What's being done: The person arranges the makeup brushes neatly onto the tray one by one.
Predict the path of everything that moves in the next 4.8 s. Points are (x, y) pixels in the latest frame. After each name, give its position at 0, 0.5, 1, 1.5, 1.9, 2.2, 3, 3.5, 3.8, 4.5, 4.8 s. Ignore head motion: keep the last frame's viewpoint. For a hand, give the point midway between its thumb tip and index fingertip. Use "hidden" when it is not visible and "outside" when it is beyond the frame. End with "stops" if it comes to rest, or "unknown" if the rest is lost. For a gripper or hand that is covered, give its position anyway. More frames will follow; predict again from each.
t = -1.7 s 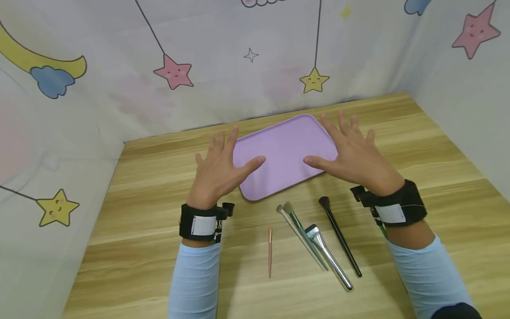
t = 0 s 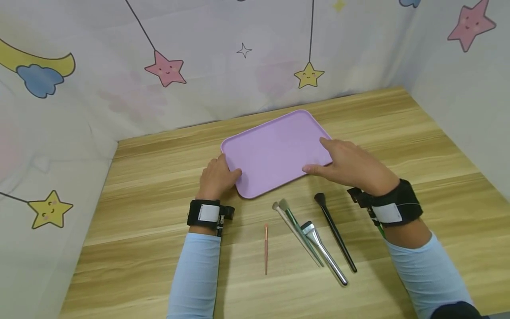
purple plastic tray: (277, 153) (277, 153) (281, 152) (282, 152) (284, 151) stops
black makeup brush: (336, 231) (336, 231) (336, 231) (336, 231) (336, 231) (336, 231) (336, 231) (337, 230) (339, 222) (320, 188) (322, 178)
right hand: (308, 153) (307, 157) (313, 160) (314, 167) (314, 171) (309, 174) (322, 212) (325, 213) (325, 209) (317, 193) (313, 179)

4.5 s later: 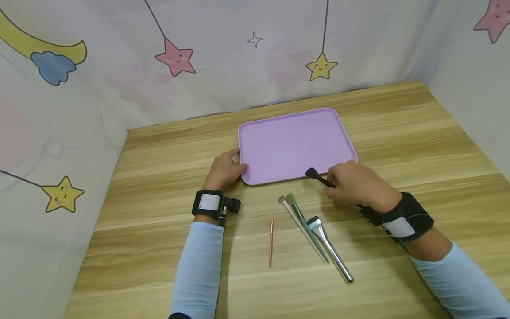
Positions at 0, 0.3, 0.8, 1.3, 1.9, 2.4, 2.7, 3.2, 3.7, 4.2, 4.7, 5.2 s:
black makeup brush: (330, 184) (332, 174) (336, 169) (336, 162) (337, 156) (338, 154) (337, 151) (334, 148) (335, 146) stops
right hand: (326, 189) (323, 174) (323, 160) (323, 155) (326, 149) (327, 146) (326, 143) (325, 141) stops

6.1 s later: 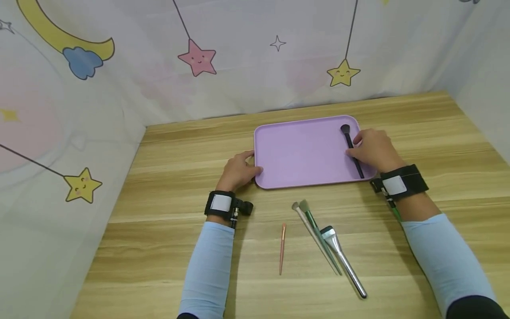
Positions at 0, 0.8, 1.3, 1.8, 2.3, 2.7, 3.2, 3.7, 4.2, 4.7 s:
right hand: (345, 149) (346, 151) (343, 152) (339, 154) (332, 160) (329, 168) (326, 172) (326, 179) (323, 186) (323, 199)

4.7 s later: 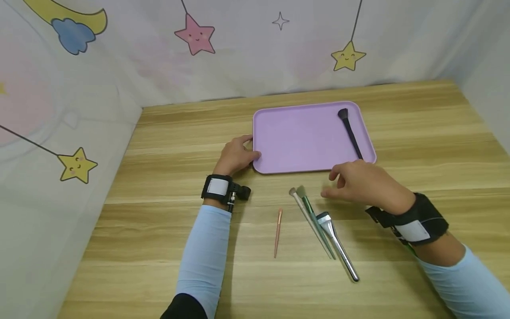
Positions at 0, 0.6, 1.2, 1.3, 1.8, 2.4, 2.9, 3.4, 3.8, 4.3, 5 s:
silver flat makeup brush: (338, 247) (338, 247) (338, 247) (338, 247) (339, 247) (343, 238) (333, 215) (328, 195) (328, 184) (331, 173) (331, 160)
right hand: (321, 187) (322, 197) (329, 221) (330, 223) (330, 233) (333, 227) (327, 212) (320, 197) (321, 181) (322, 171) (322, 156)

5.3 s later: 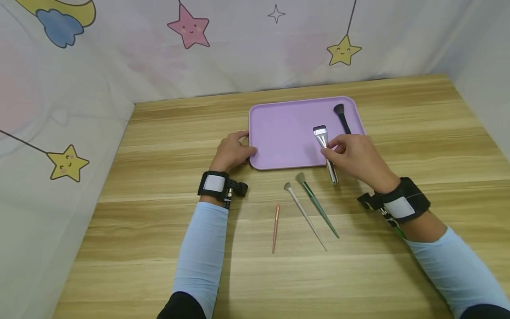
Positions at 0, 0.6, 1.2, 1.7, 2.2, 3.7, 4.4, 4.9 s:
silver flat makeup brush: (328, 155) (329, 150) (333, 148) (332, 146) (331, 144) stops
right hand: (319, 152) (322, 147) (325, 144) (324, 141) (323, 141) (322, 136) (322, 141) (323, 141)

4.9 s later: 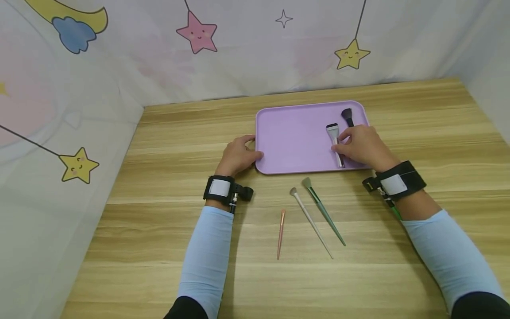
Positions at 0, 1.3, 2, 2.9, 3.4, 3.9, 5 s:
right hand: (330, 145) (321, 151) (314, 163) (308, 178) (308, 185) (309, 191) (314, 204)

